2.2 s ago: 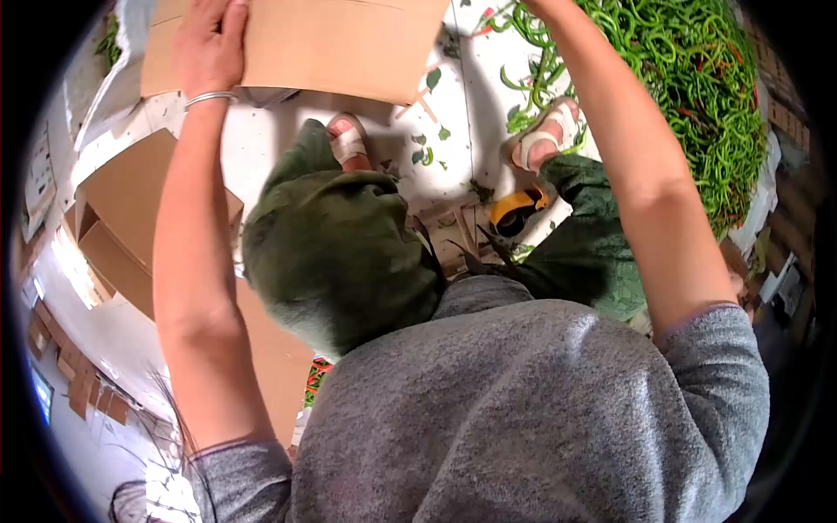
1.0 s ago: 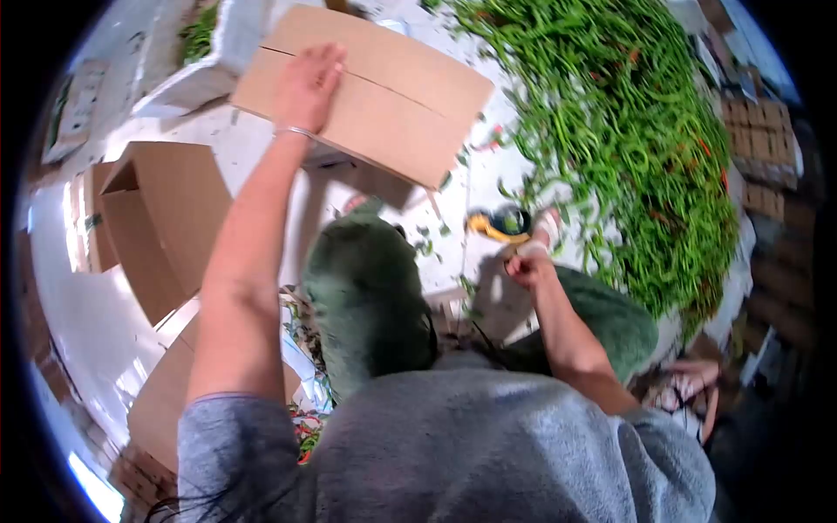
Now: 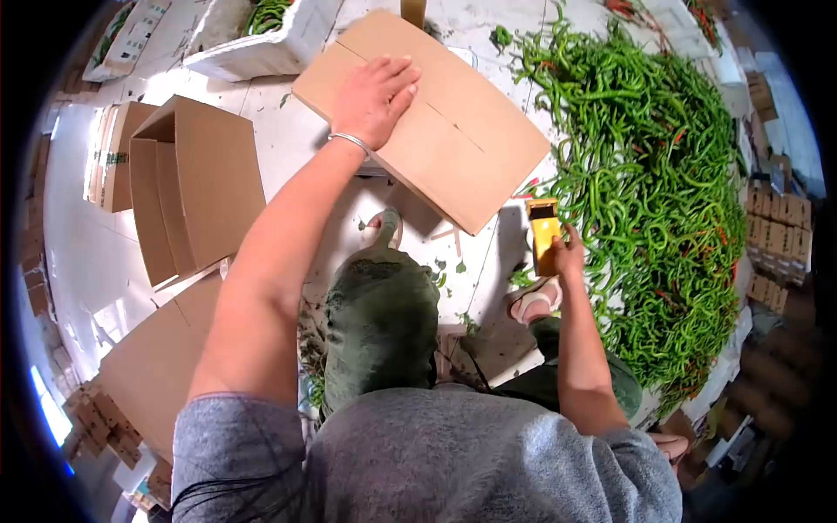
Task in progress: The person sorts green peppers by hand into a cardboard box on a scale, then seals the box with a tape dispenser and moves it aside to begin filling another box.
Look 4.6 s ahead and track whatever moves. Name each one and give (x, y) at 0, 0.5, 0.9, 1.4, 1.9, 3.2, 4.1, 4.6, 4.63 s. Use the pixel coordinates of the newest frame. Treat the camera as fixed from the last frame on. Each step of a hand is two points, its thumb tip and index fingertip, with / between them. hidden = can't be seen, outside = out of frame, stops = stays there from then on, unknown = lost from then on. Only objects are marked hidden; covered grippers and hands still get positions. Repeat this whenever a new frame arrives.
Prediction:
closed cardboard box: (421, 120) (411, 117) (402, 121) (395, 113) (395, 113) (395, 113) (395, 113) (422, 129) (421, 130)
yellow tape dispenser: (544, 235) (548, 82) (433, 79) (437, 94) (443, 103) (458, 118) (383, 62) (391, 76) (392, 77)
left hand: (412, 88)/(416, 71) (401, 90)/(407, 72) (399, 94)/(404, 83) (377, 61)/(396, 58) (387, 89)/(403, 90) (379, 108)/(384, 81) (341, 28)/(340, 37) (349, 60)/(349, 64) (350, 61)/(352, 65)
right hand: (555, 237)/(566, 224) (533, 89)/(563, 72) (422, 123)/(457, 77) (424, 140)/(461, 78) (417, 147)/(456, 93) (443, 156)/(466, 108) (389, 112)/(386, 40) (396, 118)/(393, 60) (396, 118)/(393, 60)

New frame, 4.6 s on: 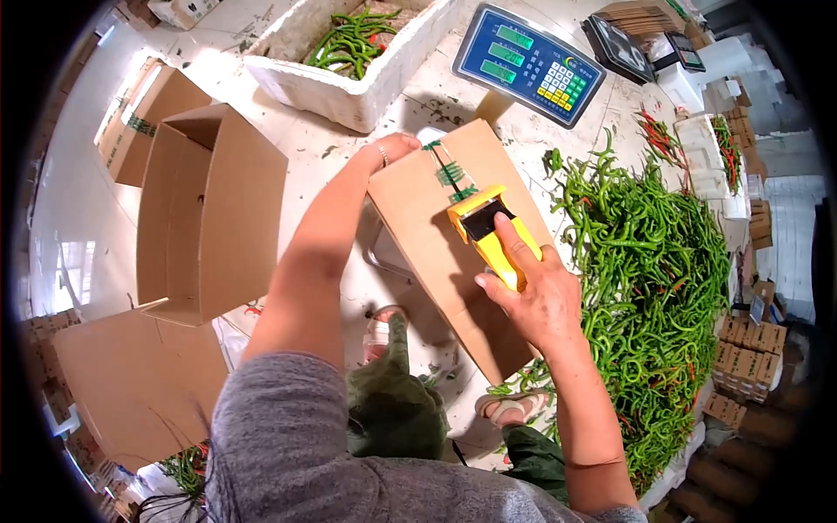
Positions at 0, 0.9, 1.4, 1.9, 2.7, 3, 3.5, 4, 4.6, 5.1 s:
closed cardboard box: (460, 246) (474, 260) (480, 257) (470, 256) (484, 230) (485, 229) (507, 255) stops
yellow tape dispenser: (492, 235) (508, 240) (566, 403) (515, 343) (555, 339) (542, 382) (557, 407) (543, 438) (539, 353) (531, 347)
left hand: (421, 151)/(420, 155) (495, 146)/(463, 109) (499, 147)/(468, 112) (499, 145)/(470, 114) (383, 231)/(392, 231) (365, 252)/(404, 246) (397, 277)/(413, 251) (552, 415)/(551, 412) (444, 124)/(440, 126) (461, 226)/(460, 224)
right hand: (484, 285)/(503, 221) (498, 284)/(514, 228) (556, 434)/(574, 401) (512, 358)/(513, 337) (550, 346)/(578, 323) (535, 394)/(568, 364) (528, 434)/(583, 407) (520, 451)/(589, 444) (526, 386)/(550, 351) (518, 375)/(545, 342)

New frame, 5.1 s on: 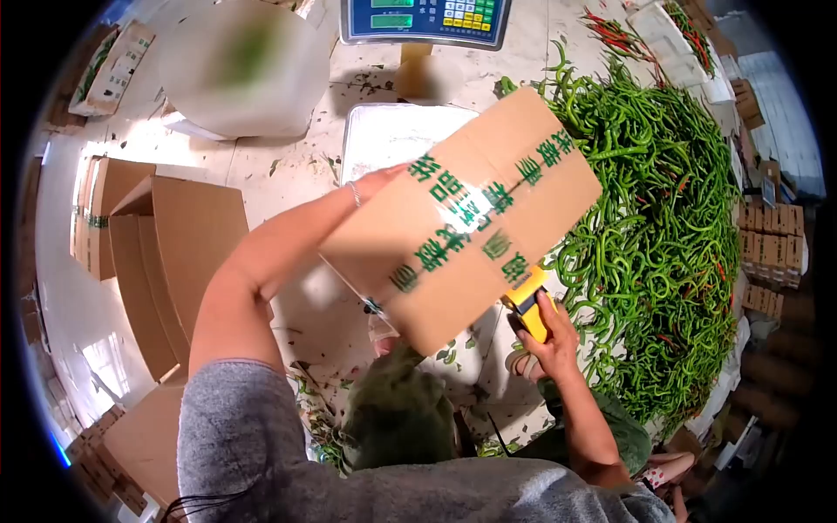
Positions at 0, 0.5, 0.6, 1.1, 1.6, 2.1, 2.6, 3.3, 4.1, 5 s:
closed cardboard box: (460, 217) (452, 237) (437, 244) (440, 189) (464, 239) (478, 249) (425, 215) (409, 172) (404, 153) (398, 161)
yellow tape dispenser: (530, 303) (539, 278) (502, 220) (538, 305) (523, 324) (524, 324) (431, 155) (491, 296) (444, 243) (496, 351)
open cardboard box with a few peppers: (167, 268) (167, 268) (167, 268) (167, 268) (167, 268) (167, 268) (167, 268) (167, 268) (167, 268) (159, 310)
left hand: (417, 194)/(418, 192) (423, 155)/(425, 135) (482, 132)/(453, 103) (426, 97)/(404, 117) (456, 156)/(437, 173) (444, 152)/(422, 159) (429, 284)/(402, 212) (393, 243)/(368, 157) (399, 235)/(369, 156) (189, 324)/(156, 317)
right hand: (525, 337)/(543, 295) (531, 333)/(554, 277) (494, 283)/(515, 216) (525, 347)/(541, 294) (519, 354)/(530, 317) (525, 379)/(544, 332) (432, 238)/(455, 167) (483, 373)/(504, 324) (434, 266)/(447, 243) (529, 371)/(531, 347)

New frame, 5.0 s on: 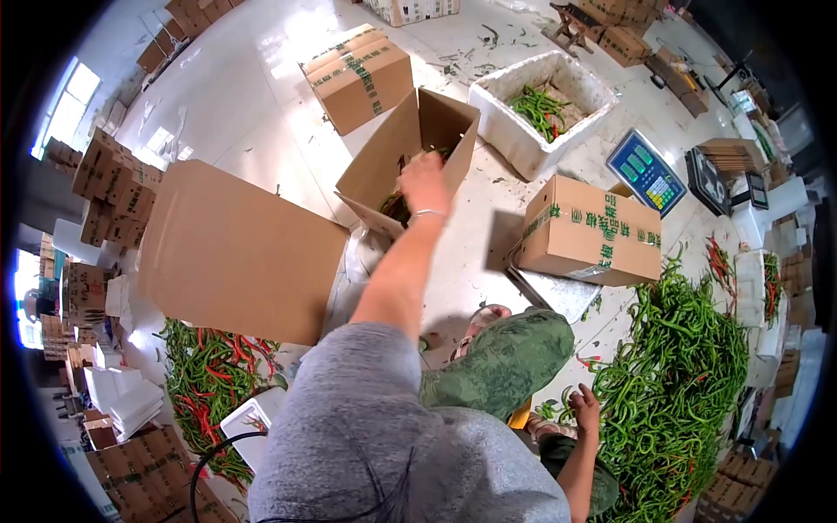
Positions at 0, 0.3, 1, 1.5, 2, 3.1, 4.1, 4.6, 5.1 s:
closed cardboard box: (591, 233) (591, 233) (591, 233) (589, 219) (431, 132) (364, 124) stops
open cardboard box with a few peppers: (405, 163) (410, 199) (358, 311) stops
flattened cardboard box: (242, 255) (242, 255) (242, 255) (242, 255) (242, 255) (226, 244) (226, 247) (238, 234) (468, 236)
left hand: (454, 190)/(440, 164) (397, 246)/(394, 245) (497, 221)/(488, 211) (542, 205)/(536, 202) (370, 146)/(381, 146) (191, 265)/(173, 258) (176, 284)/(161, 274) (181, 257)/(175, 256) (338, 294)/(341, 295)
right hand: (574, 394)/(579, 384) (571, 402)/(576, 391) (655, 297)/(667, 293) (645, 244)/(644, 248) (505, 114)/(505, 111) (640, 347)/(639, 342) (687, 403)/(692, 391) (684, 400)/(691, 386) (626, 412)/(659, 363)

